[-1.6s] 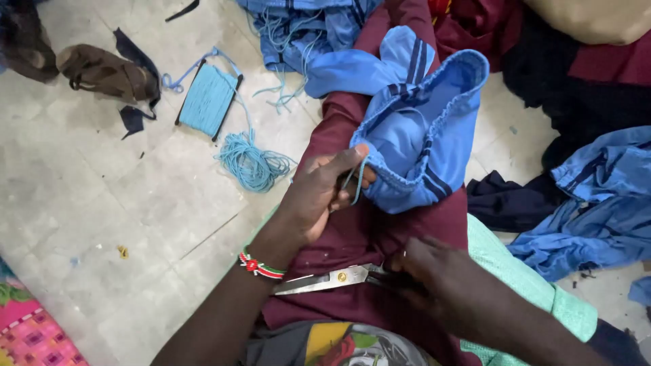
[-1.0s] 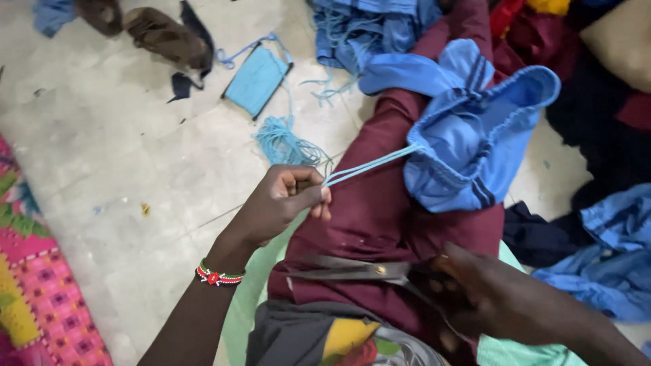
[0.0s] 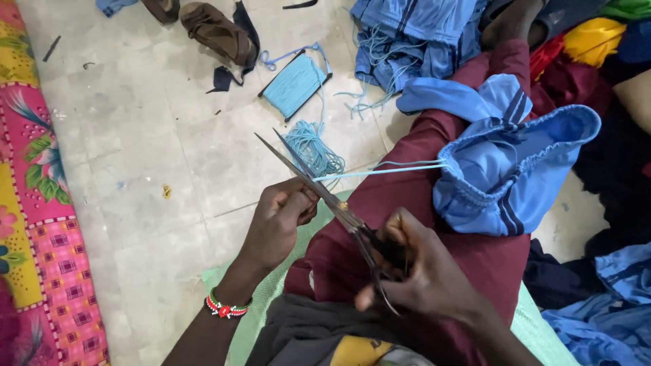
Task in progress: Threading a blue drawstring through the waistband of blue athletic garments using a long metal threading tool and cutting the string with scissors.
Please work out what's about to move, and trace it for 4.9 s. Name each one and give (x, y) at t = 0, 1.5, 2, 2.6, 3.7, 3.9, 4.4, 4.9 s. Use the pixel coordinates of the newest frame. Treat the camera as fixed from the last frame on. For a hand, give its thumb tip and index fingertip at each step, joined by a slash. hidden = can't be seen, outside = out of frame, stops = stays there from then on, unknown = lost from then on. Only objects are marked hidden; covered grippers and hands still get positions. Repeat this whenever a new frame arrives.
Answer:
metal scissors with black handles: (346, 213) (437, 240) (437, 240) (410, 250) (430, 270) stops
blue athletic pants with navy stripes: (503, 158) (569, 103) hidden hidden hidden hidden hidden hidden
light blue drawstring cord: (325, 178) (449, 184) (495, 129) (507, 156) (473, 169) (469, 169) (485, 151) (565, 203)
long metal threading tool: (406, 261) (516, 207) (555, 193) (614, 172) (520, 211) (506, 218) (534, 238) (545, 233)
left hand: (311, 193)/(296, 213) (593, 70)/(574, 71) outside (478, 269)/(481, 242) (505, 220)/(506, 211) (487, 222)/(485, 217) (543, 209)/(543, 189) (560, 208)/(561, 184)
right hand: (353, 303)/(405, 249) (475, 192)/(508, 201) (539, 128)/(568, 141) outside (527, 182)/(520, 189) (530, 195)/(530, 179) (573, 213)/(588, 191) (559, 210)/(555, 204)

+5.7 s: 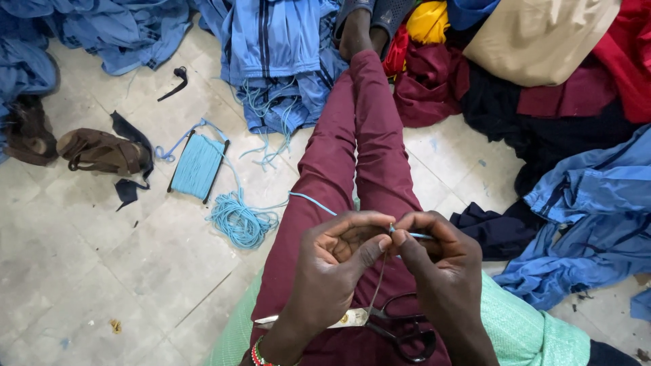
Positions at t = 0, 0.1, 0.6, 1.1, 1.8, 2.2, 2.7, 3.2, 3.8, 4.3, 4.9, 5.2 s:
blue athletic pants with navy stripes: hidden hidden hidden hidden hidden hidden (610, 272) (550, 271) (560, 265) outside (383, 163) (351, 193)
light blue drawstring cord: (402, 232) (402, 233) (400, 236) (382, 235) (412, 231) (416, 231) (435, 275) (409, 287) (394, 272) (459, 231) (354, 231) (286, 150)
long metal threading tool: (381, 272) (379, 272) (386, 237) (364, 273) (363, 249) (375, 239) (441, 263) (594, 260) (595, 242) (587, 205) (563, 99) (461, 86)
left hand: (391, 241)/(393, 223) (389, 240)/(392, 222) (391, 244)/(395, 226) (385, 240)/(360, 220) (393, 237)/(395, 236) (392, 236)/(395, 240) (447, 259)/(448, 221) (368, 295)/(357, 287) (373, 268)/(368, 252) (562, 74)/outside (312, 188)/(328, 167) (366, 160)/(371, 152)
right hand: (397, 232)/(394, 237) (395, 234)/(392, 232) (395, 238)/(388, 236) (388, 241)/(381, 235) (465, 217)/(449, 223) (501, 205)/(514, 189) (475, 247)/(468, 259) (552, 271)/(571, 292) (564, 250)/(582, 264) outside (482, 165)/(512, 165) (378, 166)/(432, 157)

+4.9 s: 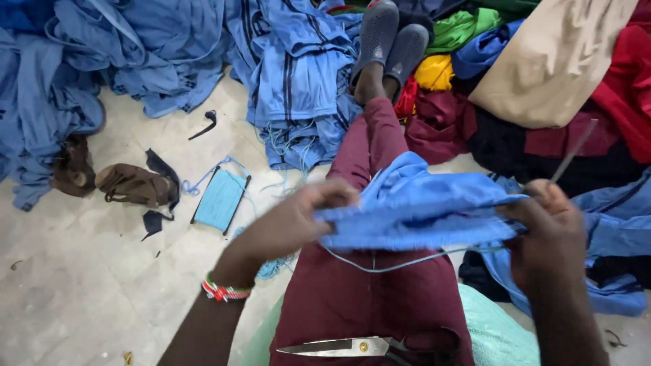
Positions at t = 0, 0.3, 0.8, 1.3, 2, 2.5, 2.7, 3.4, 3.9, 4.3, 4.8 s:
blue athletic pants with navy stripes: (417, 208) (392, 235) (396, 228) (388, 241) (386, 271) (392, 270) (401, 255) (400, 267) (401, 256) (406, 260) (406, 254)
light blue drawstring cord: (381, 269) (322, 194) (353, 221) (346, 191) (341, 193) (346, 195) (348, 198) (351, 198) (353, 201) (352, 197) (350, 195)
long metal threading tool: (573, 153) (480, 142) (496, 146) (497, 170) (450, 229) (417, 271) (419, 273) (425, 280) (435, 279) (438, 260) hidden
left hand: (345, 228)/(361, 209) (396, 204)/(401, 196) (389, 264)/(366, 199) (329, 230)/(341, 222) (392, 274)/(410, 244) (406, 301)/(430, 255) (414, 318)/(439, 267) (405, 311)/(433, 259) (403, 295)/(432, 275) (386, 273)/(392, 265) (340, 260)/(373, 241)
right hand: (502, 209)/(531, 210) (406, 209)/(457, 202) (434, 191)/(445, 183) (456, 246)/(476, 234) (488, 228)/(507, 278) (454, 269)/(502, 310) (421, 282)/(462, 309) (451, 276)/(499, 303) (414, 282)/(395, 237) (430, 258)/(440, 257) (444, 250)/(455, 257)

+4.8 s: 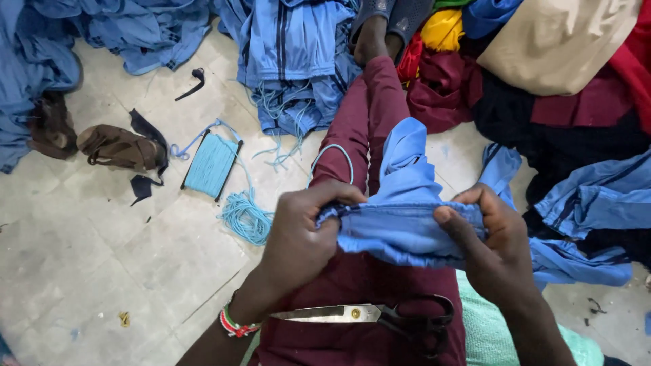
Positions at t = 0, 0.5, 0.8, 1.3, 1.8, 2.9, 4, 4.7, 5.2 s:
blue athletic pants with navy stripes: (402, 213) (401, 219) (400, 215) (401, 211) (400, 209) (400, 206) (404, 220) (388, 219) (393, 223)
light blue drawstring cord: (344, 155) (343, 155) (344, 157) (346, 156) (347, 155) (335, 187) (337, 192) stops
left hand: (331, 222)/(367, 202) (390, 234)/(386, 232) (400, 229)/(390, 228) (391, 215)/(381, 238) (401, 231)/(397, 220) (384, 250)/(388, 247) (405, 249)/(397, 264) (374, 262)/(354, 292) (381, 239)/(384, 245)
right hand: (441, 214)/(451, 221) (410, 223)/(409, 222) (417, 211)/(416, 222) (444, 213)/(438, 239) (405, 237)/(413, 241) (403, 237)/(402, 223) (464, 244)/(458, 260) (420, 222)/(409, 183) (414, 304)/(381, 229)

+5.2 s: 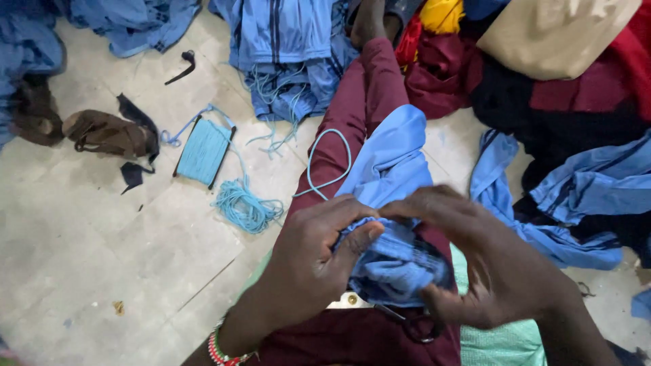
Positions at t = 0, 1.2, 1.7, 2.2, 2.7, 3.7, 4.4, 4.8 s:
blue athletic pants with navy stripes: (392, 208) (394, 207) (391, 208) (393, 211) (394, 209) (394, 203) (400, 210) (391, 189)
left hand: (379, 225)/(382, 231) (395, 234)/(389, 243) (387, 242)/(377, 247) (387, 250)/(380, 262) (353, 253)/(388, 237) (395, 228)/(385, 253) (367, 231)/(329, 265) (382, 213)/(376, 226)
right hand: (413, 291)/(379, 215) (441, 226)/(455, 234) (410, 227)/(416, 222) (416, 221)/(428, 238) (416, 220)/(422, 223) (438, 214)/(432, 234) (464, 182)/(459, 173) (387, 257)/(388, 194)

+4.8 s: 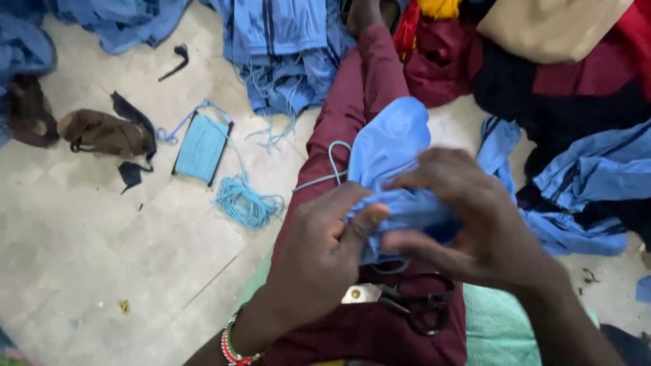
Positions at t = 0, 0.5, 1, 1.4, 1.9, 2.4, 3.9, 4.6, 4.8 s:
blue athletic pants with navy stripes: (392, 183) (390, 203) (400, 199) (393, 197) (396, 202) (398, 191) (397, 216) (396, 199) (399, 200)
light blue drawstring cord: (335, 175) (327, 176) (336, 173) (332, 175) (329, 175) (334, 176) (321, 197) (311, 185) (315, 185)
left hand: (383, 209)/(377, 222) (392, 220)/(391, 222) (344, 231)/(362, 225) (393, 237)/(388, 244) (366, 241)/(383, 228) (402, 247)/(407, 222) (367, 249)/(344, 290) (388, 216)/(383, 211) (389, 227)/(395, 216)
right hand: (390, 253)/(389, 189) (399, 224)/(380, 198) (449, 218)/(441, 219) (375, 241)/(387, 185) (420, 218)/(430, 228) (390, 212)/(410, 237) (448, 275)/(430, 177) (407, 225)/(392, 172) (407, 223)/(409, 213)

